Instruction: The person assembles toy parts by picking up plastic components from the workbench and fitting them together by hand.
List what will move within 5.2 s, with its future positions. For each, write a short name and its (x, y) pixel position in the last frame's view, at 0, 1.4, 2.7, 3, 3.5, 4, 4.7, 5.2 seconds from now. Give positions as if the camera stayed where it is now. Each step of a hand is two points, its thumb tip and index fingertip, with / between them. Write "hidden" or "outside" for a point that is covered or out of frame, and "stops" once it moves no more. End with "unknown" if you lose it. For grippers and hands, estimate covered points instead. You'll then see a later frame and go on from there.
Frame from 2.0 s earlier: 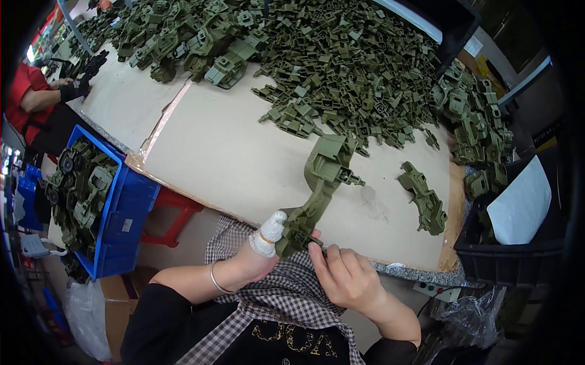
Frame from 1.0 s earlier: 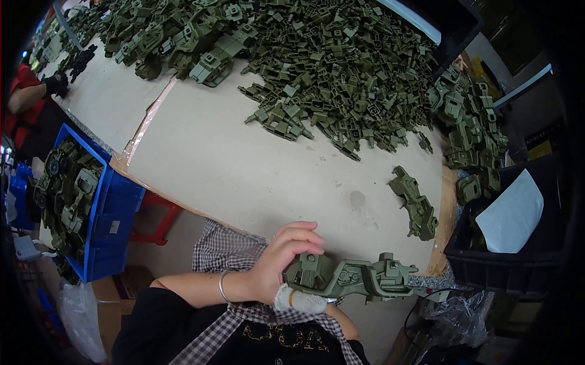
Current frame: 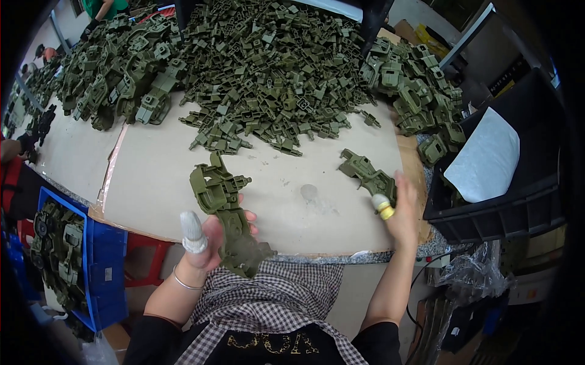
green toy truck half shell: (227, 217) (236, 219) (235, 208) (235, 209) (250, 198) (228, 200) (237, 224) (240, 225)
green toy truck half shell: (370, 178) (264, 216) (261, 209) (261, 209) (267, 193) (247, 183) (245, 224) (249, 221)
left hand: (194, 221)/(241, 199) (241, 231)/(257, 205) (244, 218)/(246, 201) (247, 223)/(241, 203) (260, 218)/(248, 192) (251, 218)/(252, 181) (266, 218)/(271, 194) (265, 219)/(267, 200)
right hand: (374, 202)/(396, 176) (262, 265)/(286, 223) (252, 256)/(283, 218) (250, 260)/(277, 217) (261, 245)/(285, 209) (280, 233)/(281, 205) (281, 232)/(278, 192) (275, 227)/(281, 195)

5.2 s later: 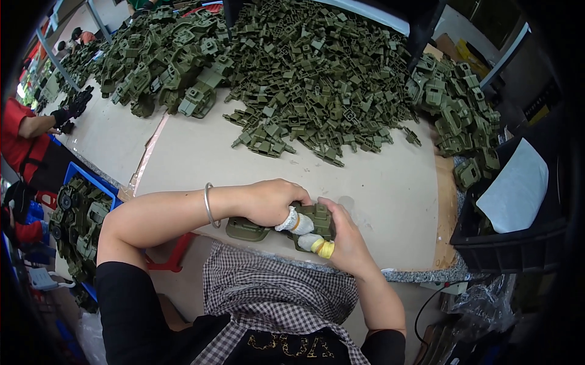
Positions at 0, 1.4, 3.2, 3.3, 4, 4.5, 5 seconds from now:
green toy truck half shell: (274, 228) (290, 212) hidden hidden hidden hidden hidden
white paper sheet: (515, 190) (515, 190) (515, 190) (515, 190) (515, 190) (530, 198) (493, 178)
left hand: (301, 226)/(305, 207) (267, 221)/(274, 198) (238, 228)/(232, 212) (237, 229)/(231, 213) (237, 235)/(235, 218) (238, 240)/(240, 222) (234, 236)/(238, 224)
right hand: (309, 235)/(320, 204) (290, 223)/(293, 198) (503, 192)/(511, 198) (497, 195)/(505, 197) (505, 177)/(506, 178) (519, 209)/(527, 207) (525, 175)/(529, 172)

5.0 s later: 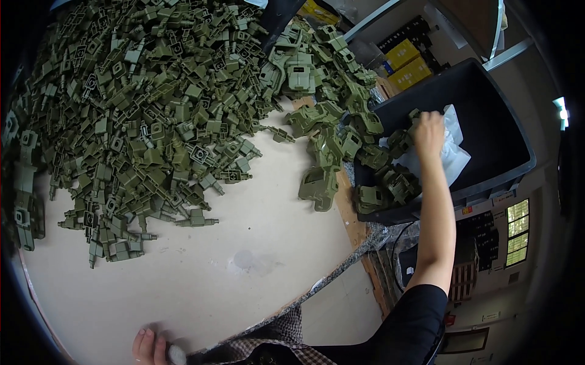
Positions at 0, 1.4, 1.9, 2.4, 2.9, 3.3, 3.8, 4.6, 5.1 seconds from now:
green toy truck half shell: hidden hidden (345, 196) (217, 341) (227, 345) (205, 339) (187, 362) (213, 351) (263, 364)
green toy truck half shell: hidden hidden (357, 207) (242, 352) (256, 358) (237, 350) (309, 254) (278, 281) (278, 281)
left hand: (168, 342)/(162, 332) (168, 342)/(155, 333) (191, 360)/(147, 335) (235, 352)/(178, 302) (235, 358)/(193, 312) (205, 335)/(176, 303) (140, 349)/(168, 323) outside/(196, 325) outside/(257, 362)
right hand: (420, 128)/(424, 123) (369, 145)/(384, 130) (401, 198)/(394, 191) (242, 329)/(236, 315) (226, 337)/(218, 290) (229, 345)/(222, 302) (229, 239)/(231, 213) (233, 337)/(227, 329) (265, 355)/(253, 349)

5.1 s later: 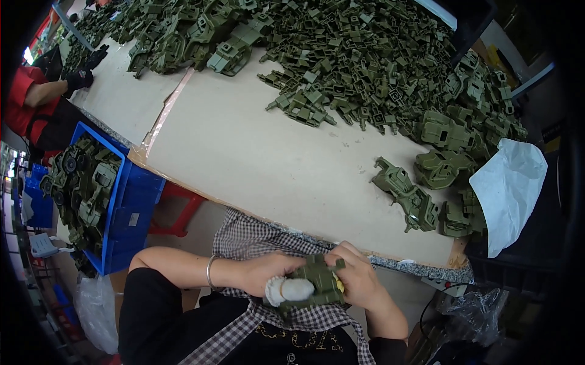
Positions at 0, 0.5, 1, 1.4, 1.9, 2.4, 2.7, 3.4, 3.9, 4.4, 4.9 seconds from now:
green toy truck half shell: (313, 283) (320, 241) (247, 166) (257, 164) (305, 169) (346, 258) (355, 249) (351, 215) (236, 177) (253, 178) (267, 180)
green toy truck half shell: (405, 194) (405, 194) (405, 194) (405, 194) (405, 194) (405, 194) (405, 194) (405, 194) (397, 182) (366, 206) (339, 184)
small green axle piece: hidden hidden (264, 143) (284, 143) (347, 152) (389, 250) (406, 228) (396, 189) (249, 147) (264, 147) (284, 153)
small green axle piece: hidden hidden hidden (332, 142) (297, 226) (309, 253) (304, 246) (297, 219) (285, 220) (273, 221) (301, 222)
left hand: (302, 293)/(308, 278) (303, 251)/(318, 235) (222, 188)/(254, 187) (218, 182)/(256, 182) (258, 199)/(293, 187) (311, 282)/(324, 233) (315, 281)/(317, 228) (312, 247)/(312, 201) (207, 179)/(251, 166) (223, 160)/(268, 160) (249, 181)/(286, 172)
right hand: (323, 277)/(326, 258) (334, 242)/(336, 232) (334, 131)/(338, 116) (343, 160)/(345, 145) (306, 248)/(301, 237) (307, 265)/(311, 242) (304, 273)/(310, 250) (310, 230)/(313, 206) (384, 209)/(400, 184) (367, 245)/(398, 205) (325, 237)/(360, 199)

